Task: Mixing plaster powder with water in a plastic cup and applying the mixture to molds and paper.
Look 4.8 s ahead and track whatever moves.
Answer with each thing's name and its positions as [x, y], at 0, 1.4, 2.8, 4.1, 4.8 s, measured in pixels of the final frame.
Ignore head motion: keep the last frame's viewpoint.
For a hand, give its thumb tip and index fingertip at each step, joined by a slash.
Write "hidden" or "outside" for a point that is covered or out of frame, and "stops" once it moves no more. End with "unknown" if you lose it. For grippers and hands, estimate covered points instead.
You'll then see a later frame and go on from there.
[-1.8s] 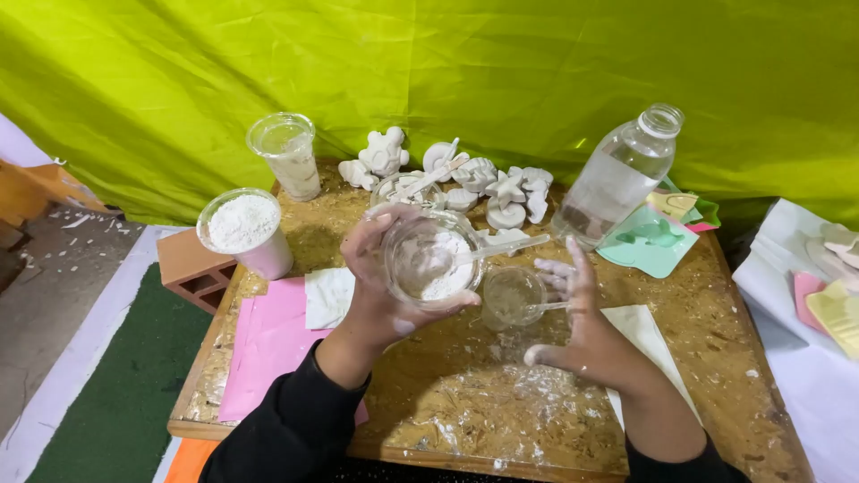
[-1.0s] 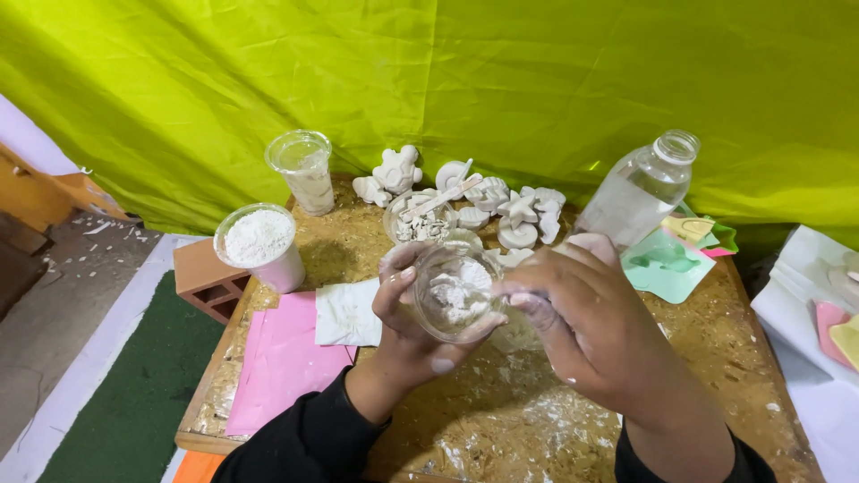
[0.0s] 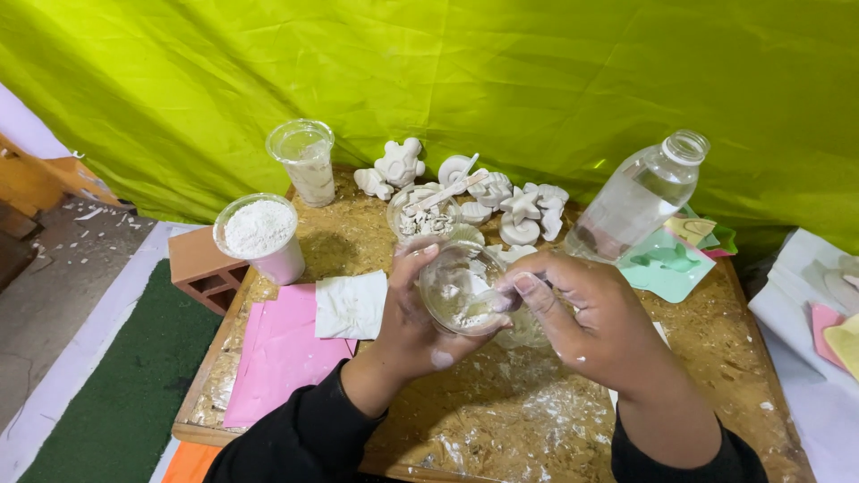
large clear cup partly filled with plaster powder: [466, 288] [469, 290] [468, 291] [475, 300] [481, 300]
clear plastic scooping spoon: [489, 298] [563, 270] [586, 278] [494, 314] [519, 297]
left hand: [499, 327]/[433, 254] [497, 337]/[444, 249] [491, 334]/[437, 248] [495, 342]/[462, 272] [506, 347]/[468, 263]
right hand: [521, 287]/[495, 285] [670, 228]/[639, 241] [706, 249]/[664, 260] [518, 334]/[500, 322] [560, 273]/[554, 269]

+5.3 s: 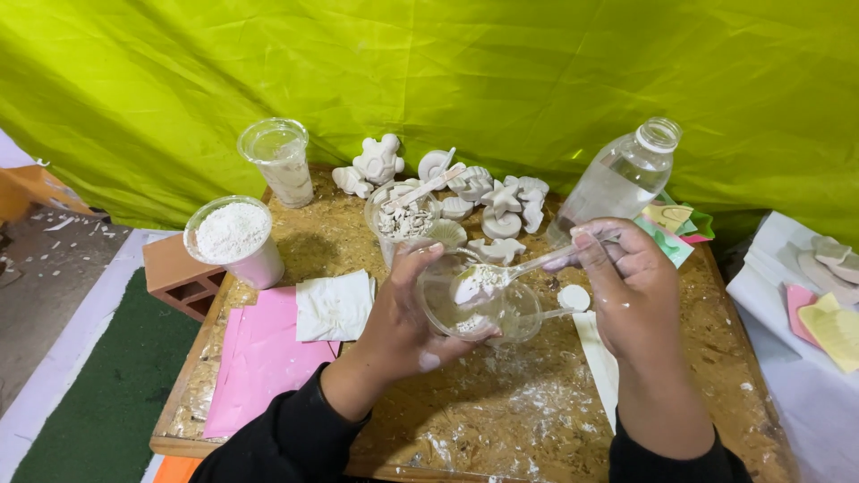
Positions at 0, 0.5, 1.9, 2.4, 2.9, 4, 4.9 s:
clear plastic scooping spoon: [517, 271] [567, 261] [483, 312] [472, 319] [505, 300] [569, 270] [535, 285]
left hand: [484, 337]/[439, 253] [485, 324]/[426, 244] [490, 343]/[444, 277] [477, 342]/[445, 273] [481, 334]/[451, 264] [477, 338]/[425, 249] [483, 346]/[429, 255]
right hand: [586, 238]/[582, 233] [626, 216]/[620, 221] [512, 327]/[502, 314] [491, 340]/[473, 329] [523, 302]/[518, 287] [627, 229]/[616, 214] [610, 277]/[621, 251]

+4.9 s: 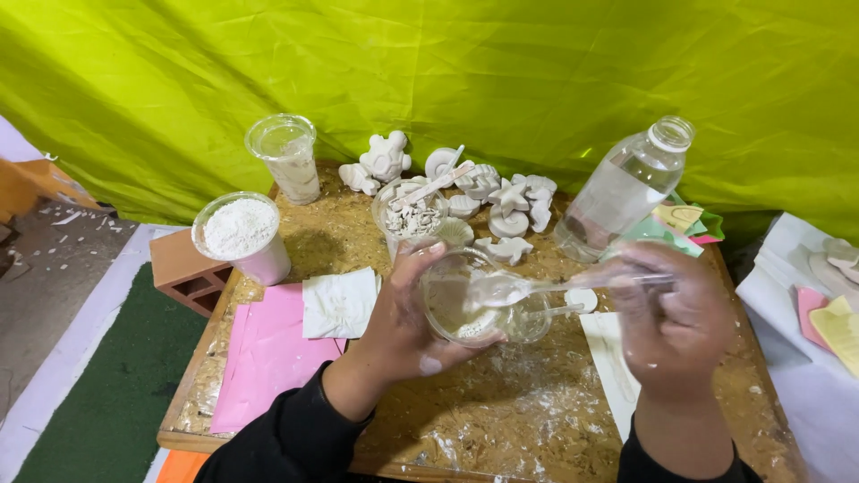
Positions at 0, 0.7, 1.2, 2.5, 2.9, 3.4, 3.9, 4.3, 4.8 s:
large clear cup partly filled with plaster powder: [464, 295] [341, 219] stops
clear plastic scooping spoon: [544, 286] [378, 167] [373, 165] [367, 176] stops
small clear mixing cup: [526, 318] [526, 318] [526, 318] [526, 318] [526, 318] [526, 318] [526, 318] [513, 305] [500, 297]
clear plastic stirring spoon: [554, 311] [554, 311] [554, 311] [554, 311] [554, 311] [554, 311] [554, 311] [542, 300] [533, 292]
clear water bottle: [623, 188] [623, 188] [623, 188] [627, 192] [628, 194] [628, 198] [624, 204] [603, 216] [562, 238]
left hand: [491, 347]/[438, 254] [392, 231]/[315, 193] [380, 211]/[302, 174] [356, 231]/[290, 183] [374, 231]/[311, 179] [387, 233]/[342, 198] [529, 366]/[505, 252] [519, 341]/[515, 283] [510, 331]/[511, 269]
right hand: [620, 278]/[632, 252] [707, 221]/[726, 208] [684, 209]/[716, 198] [569, 220]/[671, 184] [575, 224]/[653, 188] [575, 222]/[668, 184] [573, 227]/[662, 183] [556, 239]/[632, 189] [538, 261]/[596, 213]

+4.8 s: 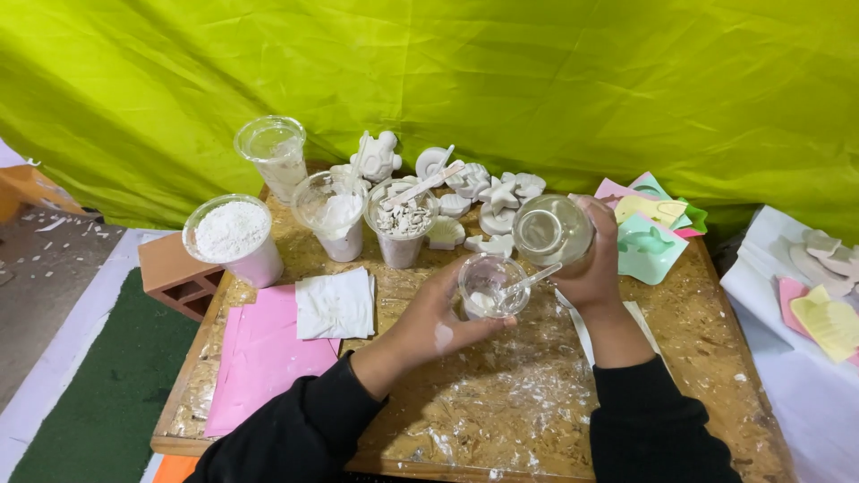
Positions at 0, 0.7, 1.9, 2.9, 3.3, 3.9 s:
clear plastic stirring spoon: [525, 283] [519, 285] [517, 286] [520, 284] [526, 290] [529, 300]
clear water bottle: [553, 231] [549, 238] [547, 239] [546, 238] [573, 218] [608, 187]
left hand: [502, 323]/[503, 262] [504, 325]/[500, 266] [507, 326]/[500, 264] [507, 324]/[506, 264] [501, 335]/[500, 267] [507, 343]/[504, 270]
right hand: [530, 255]/[585, 206] [531, 251]/[580, 214] [534, 250]/[579, 215] [532, 251]/[577, 214] [536, 237]/[609, 192] [565, 209]/[646, 172]

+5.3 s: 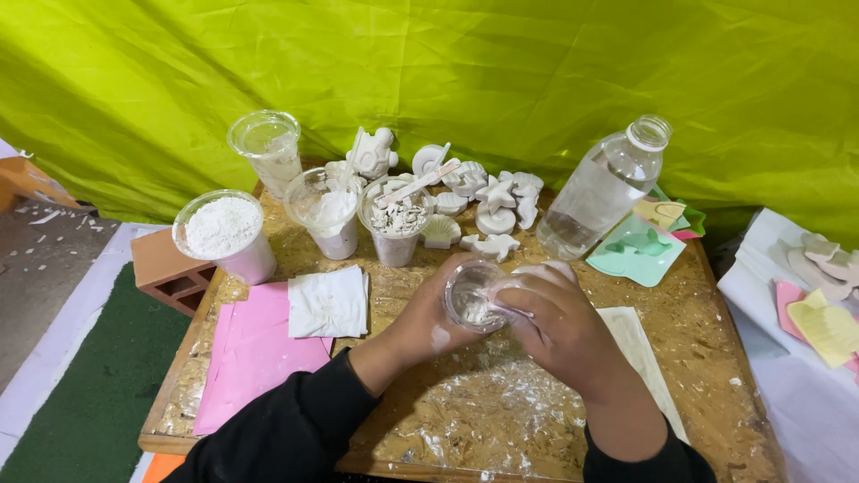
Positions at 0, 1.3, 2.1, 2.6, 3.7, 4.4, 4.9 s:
left hand: [493, 333]/[488, 262] [495, 337]/[493, 264] [493, 345]/[496, 275] [497, 344]/[493, 273] [501, 343]/[494, 275] [498, 345]/[489, 280] [497, 342]/[487, 279]
right hand: [504, 310]/[497, 303] [503, 309]/[492, 311] [510, 314]/[498, 312] [519, 318]/[513, 310] [513, 318]/[500, 309] [498, 315]/[497, 309] [490, 330]/[485, 322]

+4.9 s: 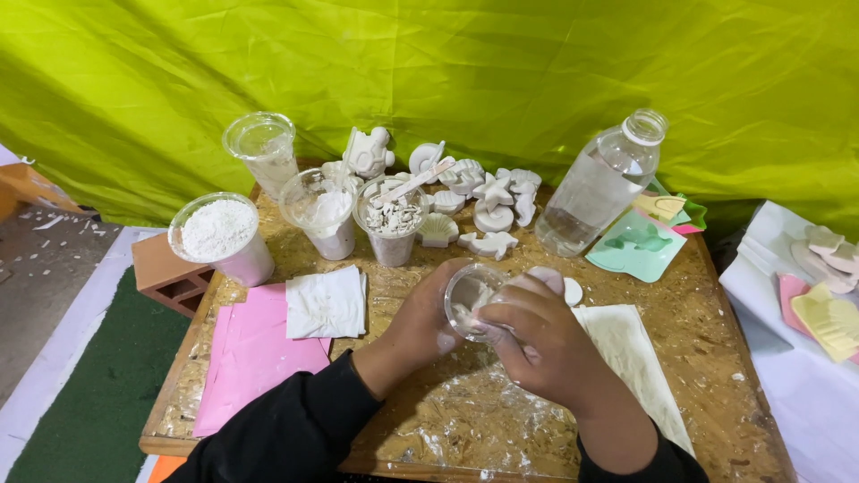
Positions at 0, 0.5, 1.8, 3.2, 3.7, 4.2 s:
small clear mixing cup: [476, 301] [475, 305] [475, 291] [406, 256] [414, 253] [404, 257]
clear plastic stirring spoon: [478, 307] [474, 311] [496, 302] [446, 259] [454, 257] [443, 262]
small folded white napkin: [325, 302] [325, 302] [325, 302] [440, 331] [476, 379] [439, 317]
left hand: [493, 339]/[483, 276] [492, 334]/[482, 273] [495, 327]/[480, 268] [441, 288]/[411, 233] [443, 295]/[417, 224] [444, 289]/[411, 226]
right hand: [486, 327]/[480, 319] [491, 328]/[476, 318] [504, 315]/[506, 284] [470, 374]/[461, 370] [519, 405]/[520, 407] [472, 296]/[468, 292]

